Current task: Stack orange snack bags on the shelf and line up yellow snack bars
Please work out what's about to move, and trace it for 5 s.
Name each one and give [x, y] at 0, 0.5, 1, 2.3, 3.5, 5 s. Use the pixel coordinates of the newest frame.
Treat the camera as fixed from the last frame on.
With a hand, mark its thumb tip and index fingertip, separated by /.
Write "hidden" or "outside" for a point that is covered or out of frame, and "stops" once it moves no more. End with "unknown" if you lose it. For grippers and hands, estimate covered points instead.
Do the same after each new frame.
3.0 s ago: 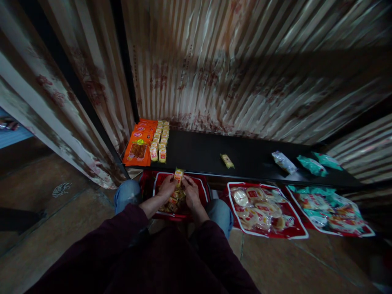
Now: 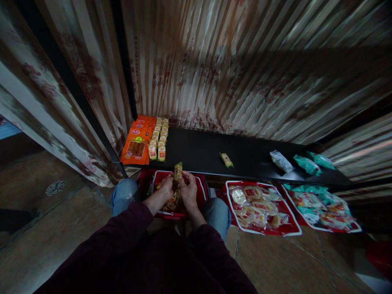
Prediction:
yellow snack bar with red label: [178, 171] [178, 171] [177, 170] [170, 165] [163, 157] [163, 155]
left hand: [177, 175]/[176, 172] [177, 175]/[176, 172] [177, 173]/[174, 171] [168, 174]/[168, 167] [158, 166]/[160, 158] [159, 165]/[160, 154]
right hand: [182, 177]/[182, 173] [184, 176]/[182, 174] [182, 176]/[181, 175] [171, 171]/[171, 166] [164, 161]/[165, 157] [165, 160]/[166, 155]

